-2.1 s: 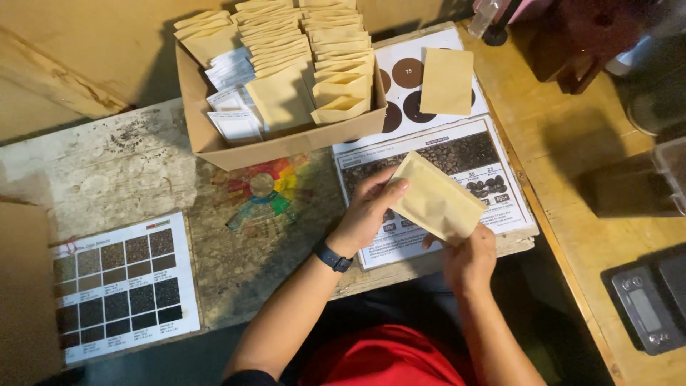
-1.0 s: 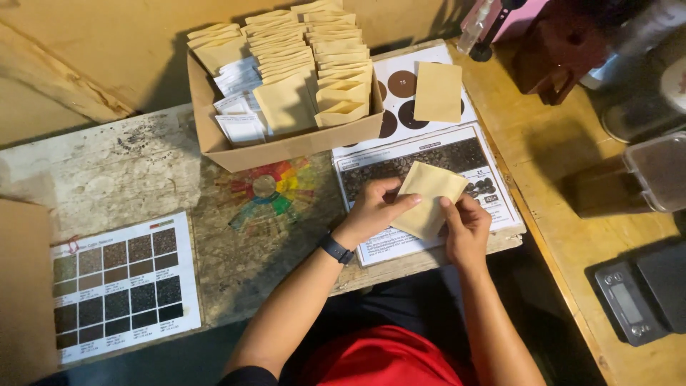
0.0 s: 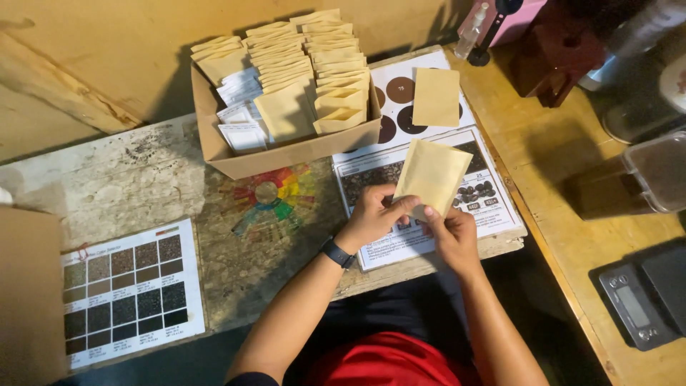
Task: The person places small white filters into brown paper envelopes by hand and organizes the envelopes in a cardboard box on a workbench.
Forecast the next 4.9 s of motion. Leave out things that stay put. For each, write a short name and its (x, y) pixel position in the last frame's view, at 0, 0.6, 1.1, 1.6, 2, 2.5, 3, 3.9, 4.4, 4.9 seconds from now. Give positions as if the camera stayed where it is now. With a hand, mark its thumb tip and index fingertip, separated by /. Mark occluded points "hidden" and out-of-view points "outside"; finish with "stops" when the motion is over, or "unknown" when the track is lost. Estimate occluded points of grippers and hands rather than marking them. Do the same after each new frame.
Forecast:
brown paper envelope: (432, 179) (439, 186) (443, 200) (429, 210) (423, 204) (424, 211) (436, 194) (428, 192) (338, 105) (329, 111)
left hand: (421, 197)/(413, 208) (429, 212)/(410, 230) (424, 208)/(416, 208) (416, 204)/(419, 198) (418, 206)/(416, 206) (424, 205)/(409, 211) (284, 121)/(279, 108) (276, 121)/(257, 96) (230, 119)/(228, 104) (235, 123)/(231, 105)
right hand: (426, 208)/(424, 231) (432, 208)/(428, 229) (434, 207)/(441, 202) (428, 210)/(434, 201) (423, 216)/(425, 217) (426, 209)/(431, 222) (446, 208)/(448, 212) (433, 209)/(437, 208) (352, 105)/(352, 92) (311, 101)/(307, 97)

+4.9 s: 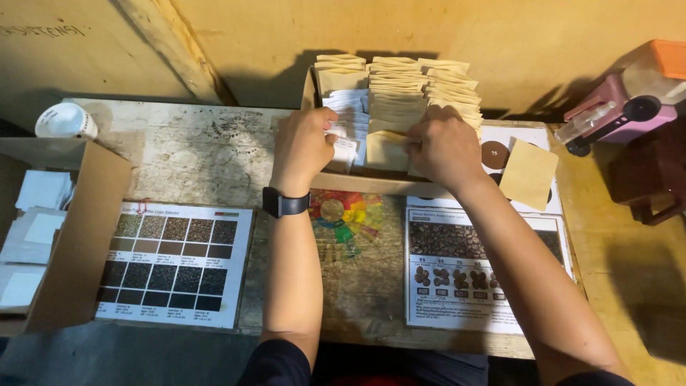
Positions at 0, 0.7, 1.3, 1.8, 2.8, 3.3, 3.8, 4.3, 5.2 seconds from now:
brown paper envelope: (431, 161) (445, 174) stops
small white filter: (341, 150) (346, 146) (352, 147) (345, 144) (491, 234) (503, 255) (492, 261) (488, 261) (478, 266)
left hand: (333, 140)/(335, 122) (333, 138)/(345, 132) (340, 143)/(348, 140) (334, 142)/(340, 140) (510, 216)/(521, 214) (500, 249)/(508, 244) (494, 254)/(499, 248) (499, 254)/(501, 248) (509, 265)/(511, 260)
right hand: (416, 145)/(412, 140) (442, 269)/(397, 268) unknown

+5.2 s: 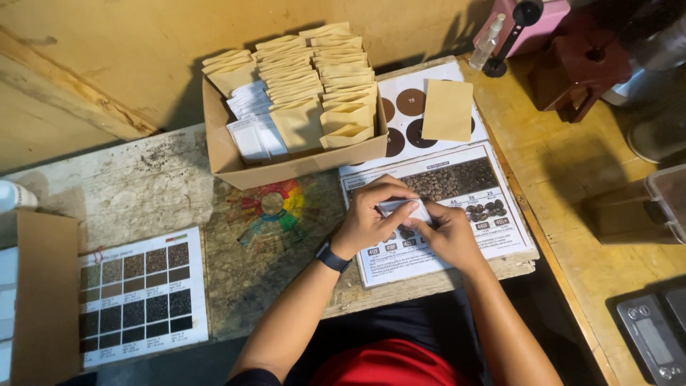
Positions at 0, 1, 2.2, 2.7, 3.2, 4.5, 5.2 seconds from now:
right hand: (402, 224)/(412, 230) (411, 208)/(410, 205) (420, 204)/(430, 182) (415, 205)/(418, 190) (419, 203)/(417, 199) (309, 251)/(331, 227) (429, 198)/(429, 188)

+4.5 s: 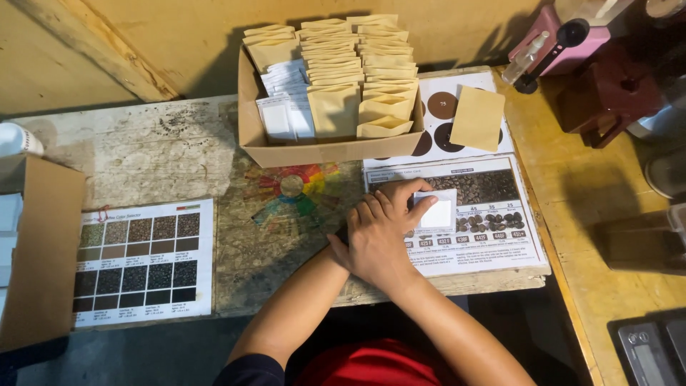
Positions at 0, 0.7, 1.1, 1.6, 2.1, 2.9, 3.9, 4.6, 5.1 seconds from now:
small white filter: (435, 211) (443, 206) (451, 210) (450, 211) (442, 206) (455, 202) (456, 203) (447, 205) (453, 201)
left hand: (444, 206)/(436, 195) (443, 207)/(441, 202) (441, 212)/(438, 204) (439, 209)/(435, 209) (436, 190)/(432, 202) (437, 188)/(429, 203) (437, 196)/(431, 199) (435, 189)/(423, 208) (442, 206)/(418, 217)
right hand: (329, 238)/(354, 216) (454, 202)/(456, 191) (449, 210)/(451, 199) (466, 202)/(456, 212) (436, 213)/(441, 209) (462, 200)/(455, 211) (467, 200)/(461, 199) (458, 204)/(450, 204) (464, 201)/(457, 207)

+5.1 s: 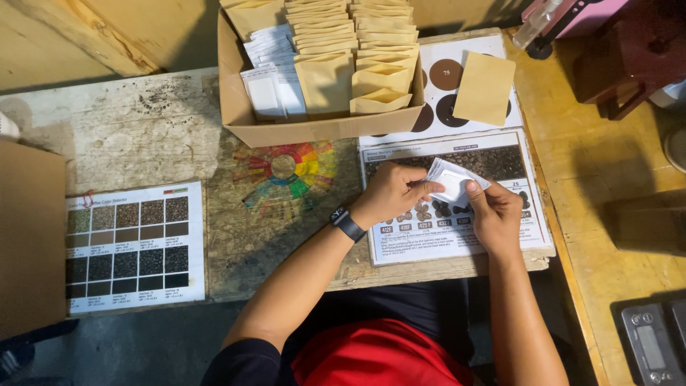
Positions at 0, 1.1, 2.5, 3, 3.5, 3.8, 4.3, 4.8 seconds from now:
small white filter: (456, 182) (450, 189) (453, 183) (448, 185) (449, 193) (450, 190) (457, 176) (462, 168)
left hand: (443, 188)/(417, 200) (445, 192)/(430, 186) (446, 189)/(426, 194) (440, 172)/(430, 185) (440, 175)/(430, 188) (442, 173)/(432, 190) (439, 177)/(434, 181) (432, 170)/(435, 179)
right hand: (468, 181)/(459, 188) (458, 185)/(450, 187) (466, 187)/(464, 181) (454, 189)/(449, 192) (460, 187)/(455, 194) (463, 185)/(456, 189) (448, 187)/(452, 182) (464, 182)/(463, 181)

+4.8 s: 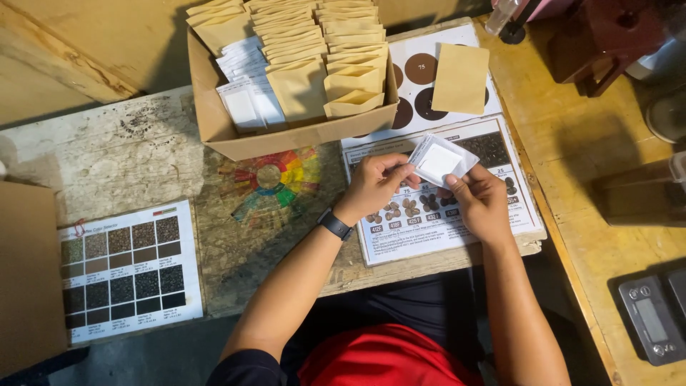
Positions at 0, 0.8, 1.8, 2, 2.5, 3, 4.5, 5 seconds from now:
small white filter: (442, 162) (433, 169) (426, 176) (426, 175) (425, 177) (423, 178) (441, 174) (435, 181)
left hand: (413, 167)/(417, 175) (416, 168)/(410, 174) (415, 164)/(398, 180) (404, 154)/(403, 173) (401, 155)/(405, 167) (399, 155)/(408, 163) (424, 183)/(417, 186) (422, 173)/(412, 181)
right hand: (445, 176)/(445, 175) (438, 177)/(433, 175) (435, 183)/(427, 179) (434, 183)/(426, 178) (434, 187)/(428, 187) (432, 184)/(427, 185) (439, 180)/(443, 179) (443, 182)/(442, 193)

